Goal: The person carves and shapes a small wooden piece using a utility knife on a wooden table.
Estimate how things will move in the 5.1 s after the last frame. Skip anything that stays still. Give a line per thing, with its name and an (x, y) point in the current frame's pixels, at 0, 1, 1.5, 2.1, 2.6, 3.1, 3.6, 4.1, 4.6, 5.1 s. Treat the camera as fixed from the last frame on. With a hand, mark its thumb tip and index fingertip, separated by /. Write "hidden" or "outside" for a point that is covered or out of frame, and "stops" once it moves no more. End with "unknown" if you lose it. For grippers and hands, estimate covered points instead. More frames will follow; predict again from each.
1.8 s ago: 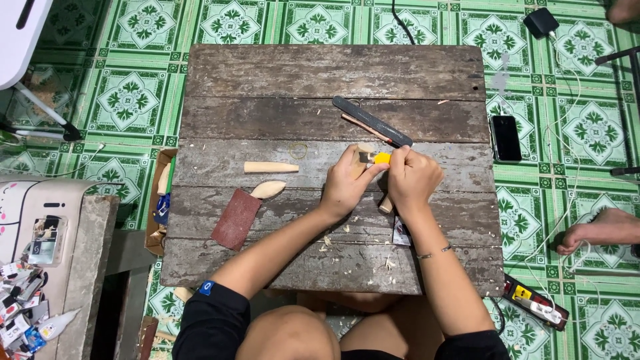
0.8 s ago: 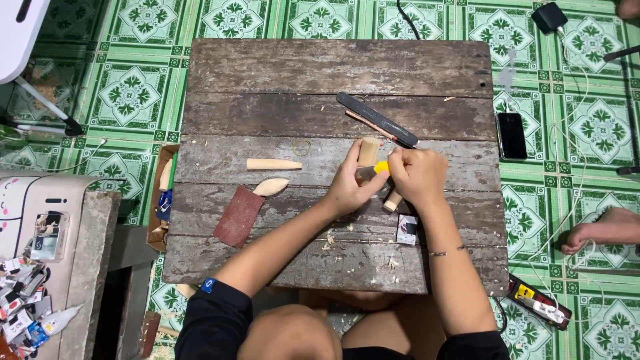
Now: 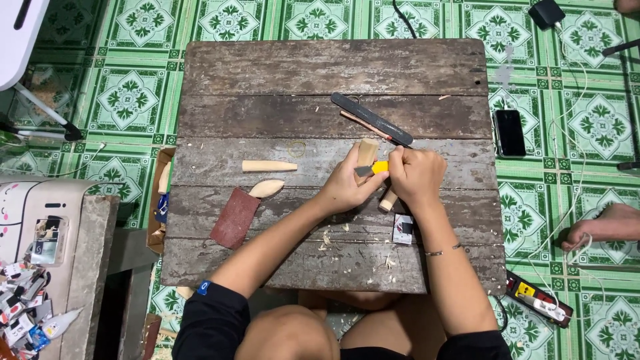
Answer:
yellow utility knife: (380, 167) (383, 165) (385, 164) (385, 160) (384, 160) (384, 162) (388, 160) (385, 162) (385, 160) (402, 151)
right hand: (398, 148)/(407, 176) (405, 146)/(408, 175) (407, 145)/(406, 174) (407, 142)/(403, 169) (403, 141)/(408, 172) (408, 144)/(408, 174) (410, 142)/(409, 169) (405, 144)/(404, 170) (405, 142)/(404, 168) (420, 139)/(414, 167)

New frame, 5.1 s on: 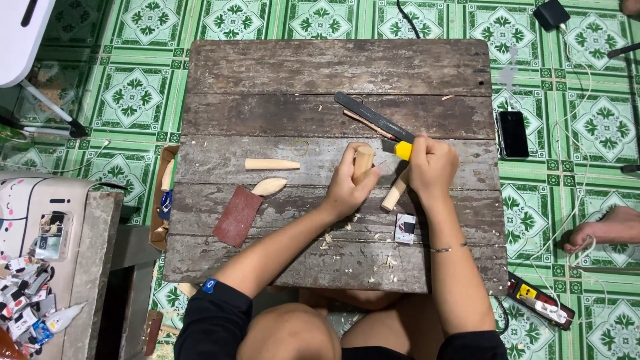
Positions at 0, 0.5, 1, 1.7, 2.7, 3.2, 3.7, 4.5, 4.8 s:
yellow utility knife: (403, 150) (394, 157) (386, 165) (387, 161) (385, 169) (387, 168) (388, 165) (413, 147) (401, 152)
left hand: (378, 168)/(372, 152) (376, 166)/(381, 146) (399, 176)/(386, 165) (393, 171)/(377, 165) (390, 178)/(380, 160) (394, 177)/(380, 173) (395, 175)/(377, 173) (383, 172)/(370, 160) (366, 161)/(375, 151)
right hand: (421, 138)/(415, 166) (414, 139)/(414, 172) (404, 144)/(414, 173) (410, 142)/(410, 172) (400, 148)/(412, 176) (404, 147)/(414, 174) (408, 145)/(412, 174) (428, 140)/(415, 162) (418, 140)/(412, 167)

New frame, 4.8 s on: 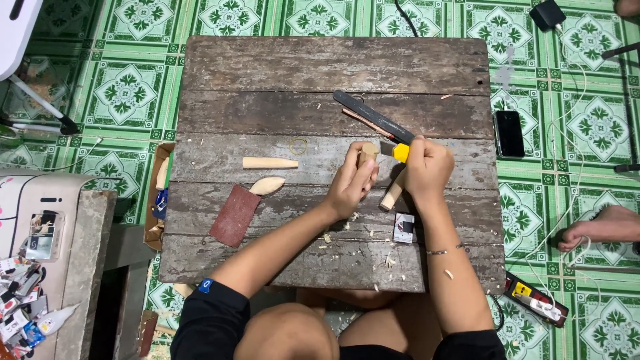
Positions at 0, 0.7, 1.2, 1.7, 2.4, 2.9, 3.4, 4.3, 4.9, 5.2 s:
yellow utility knife: (401, 152) (386, 164) (387, 164) (388, 163) (384, 158) (385, 164) (386, 165) (382, 156) (386, 160) (386, 165)
left hand: (366, 161)/(375, 151) (388, 175)/(377, 153) (390, 172)/(377, 154) (390, 171)/(377, 158) (388, 167)/(373, 159) (390, 170)/(377, 161) (389, 173)/(370, 168) (387, 164)/(370, 163) (387, 169)/(373, 161) (390, 175)/(374, 159)
right hand: (419, 140)/(413, 167) (406, 144)/(414, 174) (409, 143)/(412, 172) (411, 144)/(411, 172) (407, 141)/(401, 167) (399, 136)/(407, 167) (401, 142)/(411, 176) (404, 141)/(402, 170) (403, 143)/(409, 174) (402, 148)/(409, 175)

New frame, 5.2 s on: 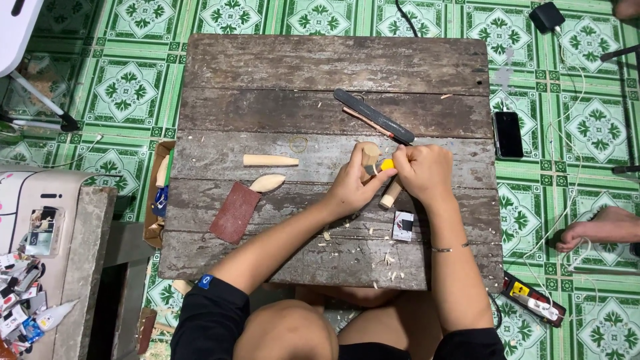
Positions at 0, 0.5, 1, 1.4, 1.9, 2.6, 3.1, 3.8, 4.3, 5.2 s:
yellow utility knife: (387, 164) (387, 156) (384, 165) (387, 162) (388, 159) (391, 155) (384, 160) (386, 160) (386, 159) (395, 153)
left hand: (391, 174)/(375, 159) (386, 165)/(370, 166) (389, 170)/(379, 158) (390, 171)/(375, 164) (392, 169)/(374, 165) (391, 161)/(373, 167) (392, 169)/(370, 161) (390, 167)/(373, 163) (398, 163)/(382, 162) (375, 156)/(369, 146)

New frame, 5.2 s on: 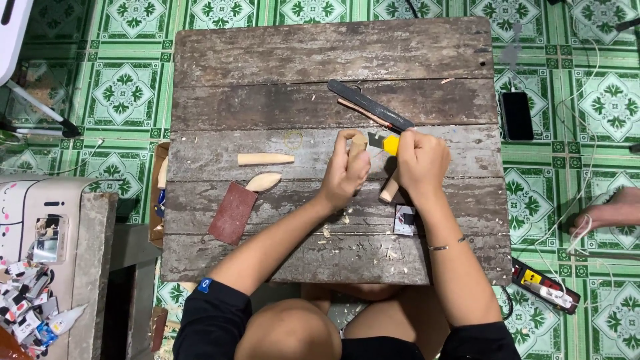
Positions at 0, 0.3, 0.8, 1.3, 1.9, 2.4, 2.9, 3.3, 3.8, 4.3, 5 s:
yellow utility knife: (391, 145) (389, 151) (383, 158) (383, 152) (383, 155) (383, 154) (384, 155) (382, 149) (383, 153) (385, 145) (384, 153)
left hand: (368, 150)/(363, 140) (350, 142)/(368, 129) (386, 168)/(381, 139) (385, 161)/(377, 144) (388, 163)/(380, 137) (391, 163)/(380, 137) (393, 164)/(383, 140) (384, 158)/(373, 137) (389, 161)/(376, 138) (382, 156)/(371, 152) (393, 161)/(377, 158)

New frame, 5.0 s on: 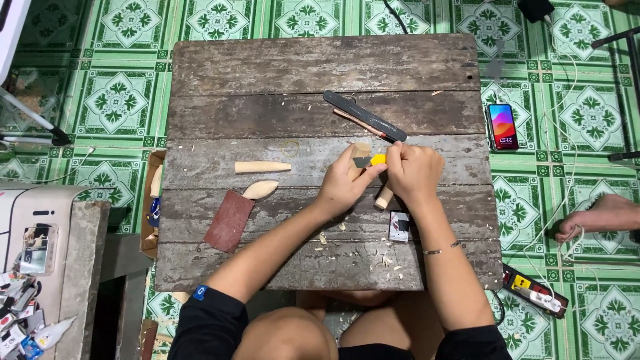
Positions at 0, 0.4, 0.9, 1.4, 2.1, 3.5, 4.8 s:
left hand: (388, 166)/(373, 164) (380, 160)/(369, 168) (379, 165)/(372, 150) (386, 163)/(369, 161) (378, 167)/(369, 152) (382, 168)/(371, 158) (383, 166)/(365, 166)

